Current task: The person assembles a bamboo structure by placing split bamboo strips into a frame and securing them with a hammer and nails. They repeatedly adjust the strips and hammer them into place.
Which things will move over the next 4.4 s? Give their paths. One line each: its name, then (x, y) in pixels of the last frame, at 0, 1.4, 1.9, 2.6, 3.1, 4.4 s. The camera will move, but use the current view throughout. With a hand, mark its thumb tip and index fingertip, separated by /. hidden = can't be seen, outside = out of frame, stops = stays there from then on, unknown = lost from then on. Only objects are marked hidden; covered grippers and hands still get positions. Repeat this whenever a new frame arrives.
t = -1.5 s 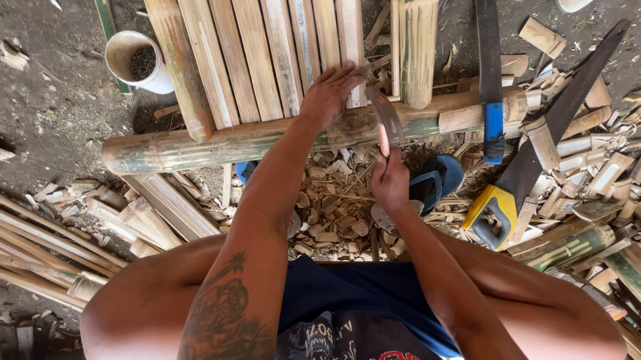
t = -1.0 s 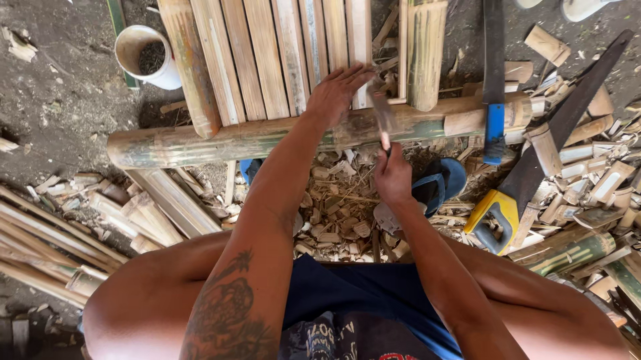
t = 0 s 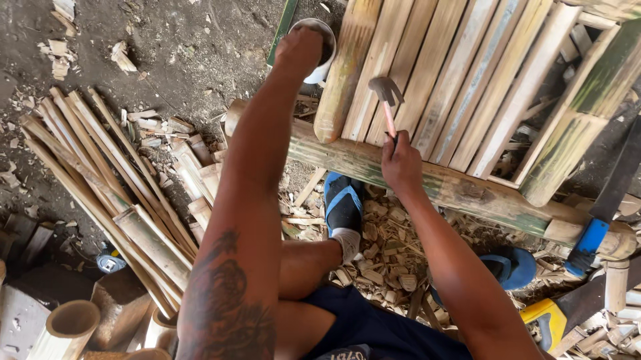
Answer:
claw hammer: (389, 115) (411, 117) (571, 91) (602, 83) (576, 86) (470, 156)
left hand: (315, 38)/(314, 35) (374, 20)/(382, 16) unknown
right hand: (387, 139)/(393, 141) (416, 141)/(414, 136) (580, 111)/(570, 115) (614, 104)/(600, 99) (590, 74)/(584, 72) (347, 241)/(342, 232)

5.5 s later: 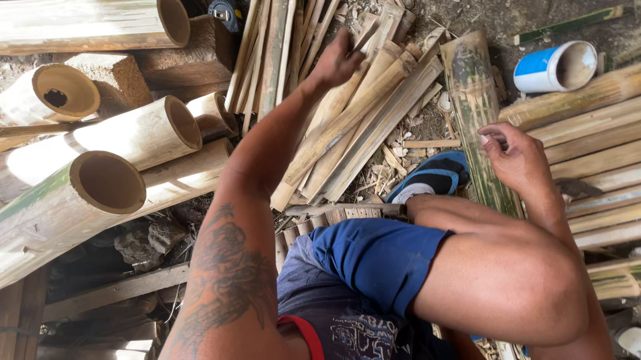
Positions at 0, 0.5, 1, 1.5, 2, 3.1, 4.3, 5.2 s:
machete with blue handle: (602, 314) (602, 314) (602, 314) (602, 314) (602, 314) (602, 314) outside outside
wide split bamboo strip: (365, 38) (606, 31) outside (614, 244) (610, 244) (610, 247) outside outside
left hand: (363, 48)/(354, 44) outside outside (620, 224)/(622, 250) (605, 222)/(623, 249) (580, 237)/(611, 257) outside outside
right hand: (483, 139)/(484, 128) outside (574, 282)/(569, 272) (558, 258)/(543, 249) (562, 256)/(546, 249) (564, 260)/(549, 250) outside outside

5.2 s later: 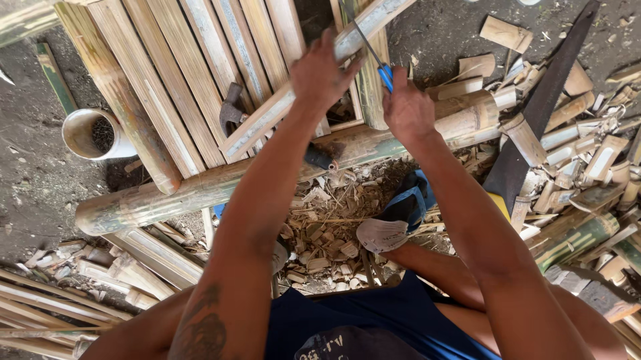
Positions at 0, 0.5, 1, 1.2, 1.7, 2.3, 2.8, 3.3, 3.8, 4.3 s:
machete with blue handle: (375, 55) (463, 88) (442, 122) (475, 109) (514, 97) (486, 109) (451, 118) (452, 99) (452, 107) (452, 107)
wide split bamboo strip: (316, 76) (437, 110) (440, 161) (460, 131) (489, 123) (493, 118) (447, 134) (426, 164) (372, 84) (331, 80)
left hand: (353, 64)/(328, 40) (381, 179)/(376, 155) (398, 207)/(393, 186) (403, 198)/(401, 176) (420, 189)/(420, 165) (410, 180)/(414, 160) (395, 192)/(397, 176) (392, 198)/(383, 171) (316, 121)/(321, 89) (240, 143)/(254, 131)
right hand: (392, 92)/(396, 77) (444, 140)/(460, 127) (447, 166)/(468, 156) (467, 164)/(486, 155) (501, 163)/(524, 153) (487, 159)/(505, 151) (455, 170)/(474, 159) (465, 158)/(470, 152) (380, 129)/(382, 112) (342, 98)/(347, 82)

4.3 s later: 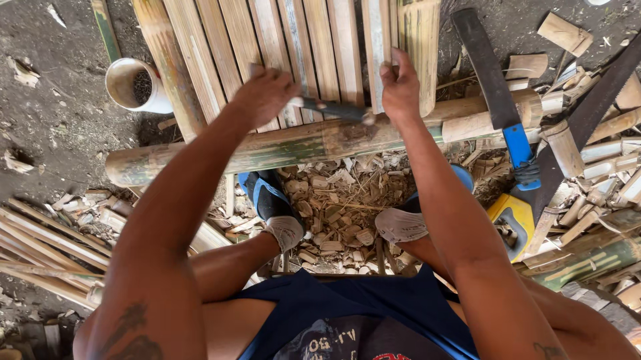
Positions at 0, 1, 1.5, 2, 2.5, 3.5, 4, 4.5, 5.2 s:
claw hammer: (311, 103) (271, 93) (271, 93) (271, 93) (218, 93) (253, 86) (420, 140) (404, 143) (421, 147)
wide split bamboo strip: (379, 45) (375, 48) (372, 47) (374, 46) (371, 25) stops
left hand: (276, 100)/(291, 91) (374, 65)/(376, 6) (372, 64)/(375, 11) (372, 60)/(370, 4) (146, 64)/(141, 54) (151, 68)/(143, 61) (378, 105)/(380, 100) (379, 106)/(378, 103) (367, 104)/(387, 92)
right hand: (384, 68)/(392, 51) (389, 100)/(390, 87) (389, 100)/(388, 88) (385, 99)/(391, 81) (239, 119)/(246, 107) (261, 118)/(272, 119) (415, 162)/(419, 160) (406, 163)/(412, 161) (415, 169)/(427, 149)

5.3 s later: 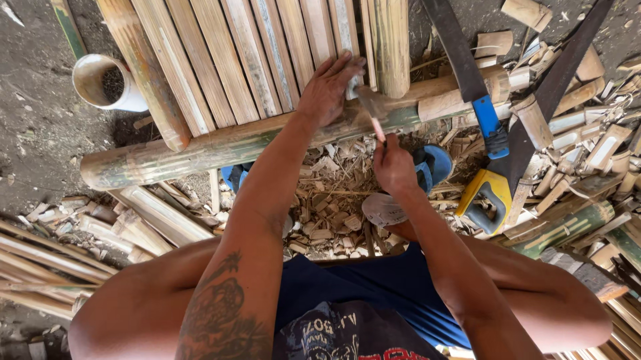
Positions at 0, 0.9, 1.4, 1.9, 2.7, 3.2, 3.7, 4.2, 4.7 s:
claw hammer: (377, 126) (343, 108) (185, 103) (182, 106) (285, 38) outside outside outside outside
left hand: (336, 95)/(363, 70) (304, 80)/(315, 38) (103, 81)/(107, 77) (115, 93)/(116, 91) outside outside unknown
right hand: (381, 147)/(390, 135) (348, 128)/(354, 121) (210, 119)/(220, 116) (209, 122)/(220, 119) (292, 69)/(291, 70) outside outside outside outside

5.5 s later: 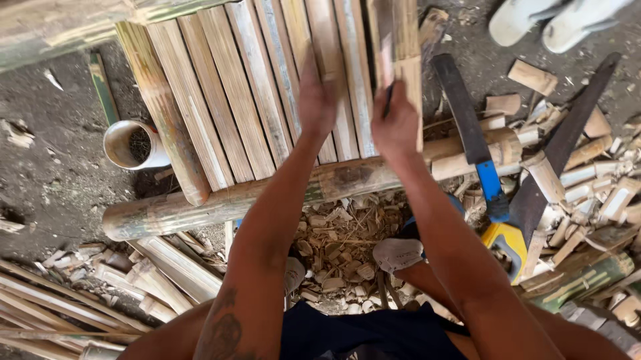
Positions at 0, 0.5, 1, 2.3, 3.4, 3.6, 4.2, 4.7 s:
claw hammer: (387, 65) (345, 157) (345, 157) (345, 157) (345, 157) (345, 157) (345, 157) (294, 137)
narrow split bamboo strip: hidden hidden hidden (625, 243) (380, 97) (380, 98) (374, 85) (374, 85)
left hand: (330, 70)/(312, 40) (424, 145)/(437, 137) (609, 267)/(624, 265) (574, 206)/(564, 176) (383, 109)/(380, 64) (385, 114)/(383, 65) (385, 116)/(385, 66) (209, 85)/(209, 83)
right hand: (385, 91)/(384, 93) (453, 155)/(460, 136) outside outside (394, 143)/(409, 113) (390, 145)/(422, 103) (388, 145)/(422, 102) (321, 161)/(326, 146)

